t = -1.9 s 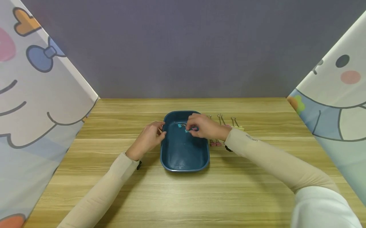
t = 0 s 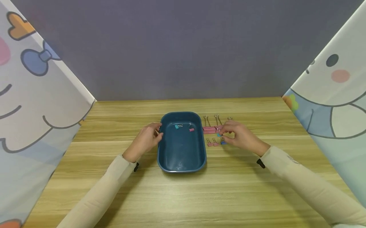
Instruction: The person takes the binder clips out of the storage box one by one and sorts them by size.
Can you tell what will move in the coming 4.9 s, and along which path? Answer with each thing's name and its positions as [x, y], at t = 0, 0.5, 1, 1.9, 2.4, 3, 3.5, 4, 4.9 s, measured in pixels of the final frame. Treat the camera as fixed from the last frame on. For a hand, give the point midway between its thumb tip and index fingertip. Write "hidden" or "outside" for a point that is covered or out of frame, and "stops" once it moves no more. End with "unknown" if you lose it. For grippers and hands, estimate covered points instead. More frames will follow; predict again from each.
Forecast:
small teal binder clip: [218, 135] [227, 136] [231, 142] [230, 144] [230, 144] [230, 144] [230, 144] hidden hidden
right hand: [222, 138] [231, 139] [234, 145] [229, 141] [218, 136] [207, 134] [196, 132] [191, 131] [186, 131]

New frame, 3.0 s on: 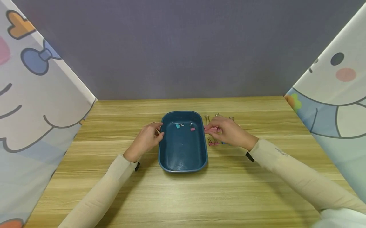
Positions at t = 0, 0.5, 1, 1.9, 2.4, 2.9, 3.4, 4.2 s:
right hand: [209, 134] [198, 132] [192, 131] [187, 131] [190, 130] stops

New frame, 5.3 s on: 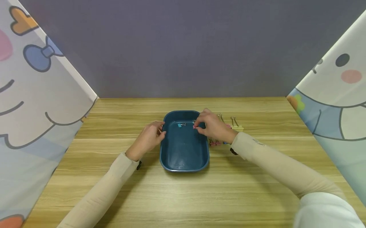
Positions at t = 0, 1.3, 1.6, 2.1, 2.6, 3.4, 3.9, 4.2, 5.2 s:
small pink binder clip: [195, 127] [228, 137] [233, 138] [240, 142] [241, 143] hidden hidden hidden hidden
right hand: [196, 130] [231, 139] [236, 139] [243, 144] [243, 145] [223, 132] [206, 129] [200, 125] [179, 119]

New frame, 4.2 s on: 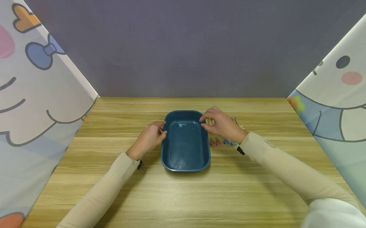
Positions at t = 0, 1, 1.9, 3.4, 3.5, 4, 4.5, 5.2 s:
small teal binder clip: [181, 125] [181, 125] [180, 126] [181, 132] [181, 134] [182, 135] [189, 128] [213, 131]
right hand: [201, 125] [180, 119] [178, 130] [179, 134] [180, 135] [182, 136] [190, 130] [215, 133]

